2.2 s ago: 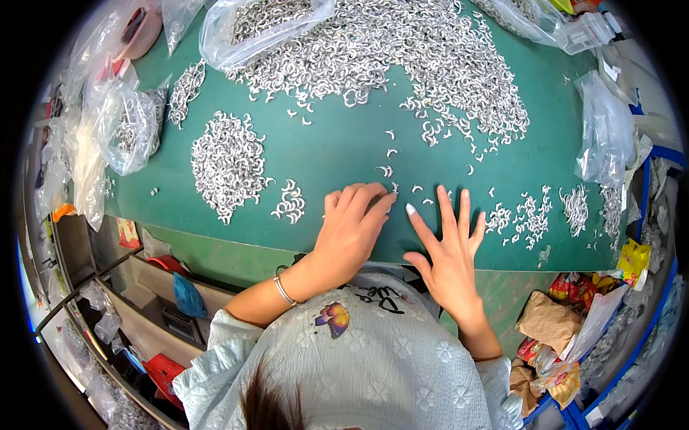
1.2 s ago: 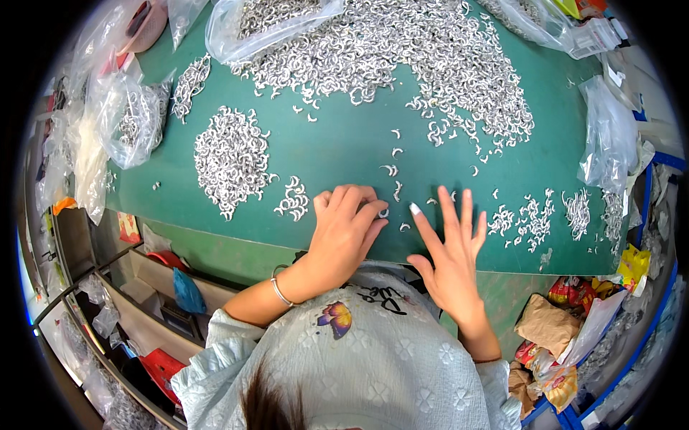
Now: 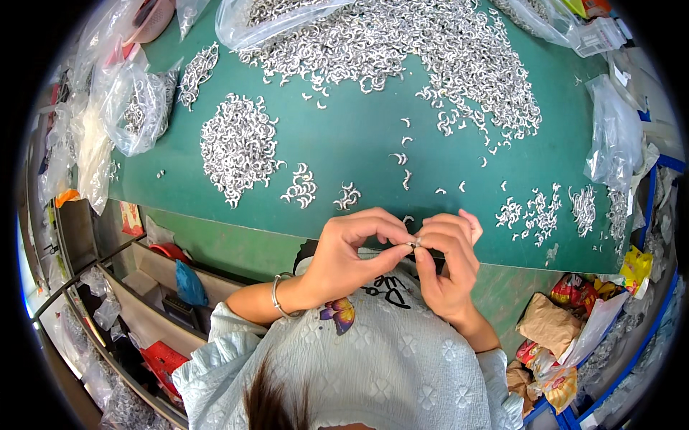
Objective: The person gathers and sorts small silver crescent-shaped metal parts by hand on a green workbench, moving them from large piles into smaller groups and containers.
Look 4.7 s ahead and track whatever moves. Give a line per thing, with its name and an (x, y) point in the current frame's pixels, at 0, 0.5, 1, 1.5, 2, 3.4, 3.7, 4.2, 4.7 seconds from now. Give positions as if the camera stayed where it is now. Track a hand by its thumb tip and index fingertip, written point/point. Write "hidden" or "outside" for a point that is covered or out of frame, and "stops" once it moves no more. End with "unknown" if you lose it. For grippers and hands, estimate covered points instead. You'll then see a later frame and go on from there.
small silver crescent part: (415, 244) (409, 256) hidden hidden hidden (444, 273) (441, 280) (435, 290) (427, 299)
left hand: (400, 252)/(407, 242) (401, 265)/(402, 253) (433, 298)/(408, 272) (462, 320)/(433, 292) (459, 271)/(427, 250) (433, 289)/(424, 269) (424, 329)/(403, 319) (428, 300)/(410, 301) (428, 317)/(404, 306)
right hand: (407, 249)/(416, 244) (408, 258)/(411, 255) (443, 274)/(455, 271) (486, 305)/(509, 287) (490, 251)/(508, 249) (447, 271)/(461, 276) (434, 312)/(450, 319) (433, 300)/(444, 303) (423, 306)/(432, 302)

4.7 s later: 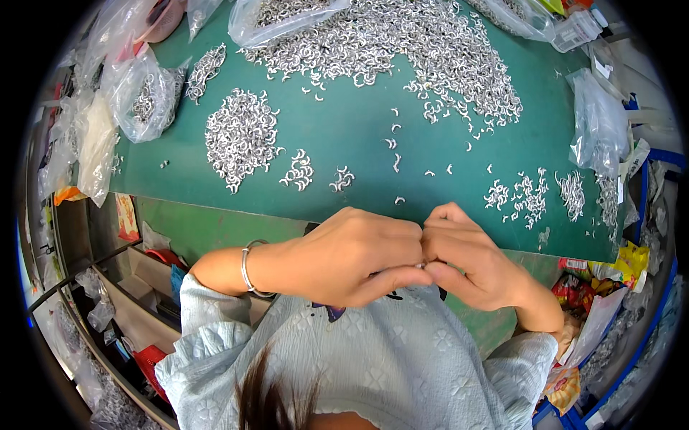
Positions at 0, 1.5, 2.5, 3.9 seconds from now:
small silver crescent part: (421, 266) hidden (363, 202) hidden
left hand: (423, 282)/(398, 271) (407, 312)/(382, 295) (365, 205)/(378, 199) (383, 224)/(387, 218)
right hand: (417, 274)/(426, 271) (414, 292)/(422, 294) (412, 205)/(416, 200) (427, 215)/(431, 212)

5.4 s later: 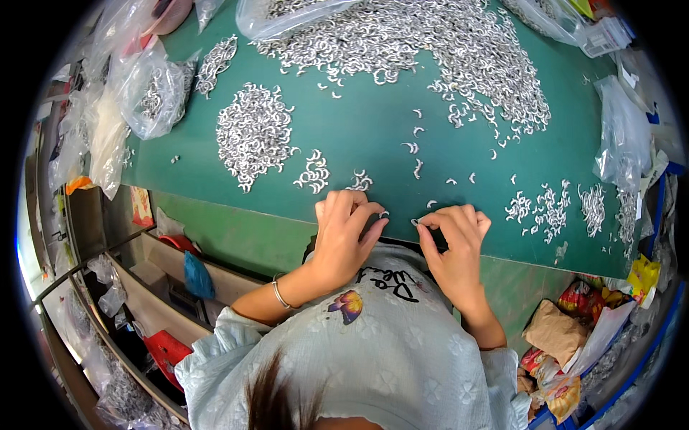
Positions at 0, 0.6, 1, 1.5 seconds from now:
small silver crescent part: (384, 213) (371, 193) hidden hidden
small silver crescent part: (415, 221) (392, 205) hidden hidden
small silver crescent part: (431, 203) (419, 190) (433, 201) hidden
left hand: (382, 224)/(382, 209) (375, 207)/(376, 190) (363, 187)/(367, 173) (414, 199)/(429, 177)
right hand: (422, 227)/(426, 223) (419, 206)/(423, 195) (437, 212)/(440, 200) (446, 211)/(453, 182)

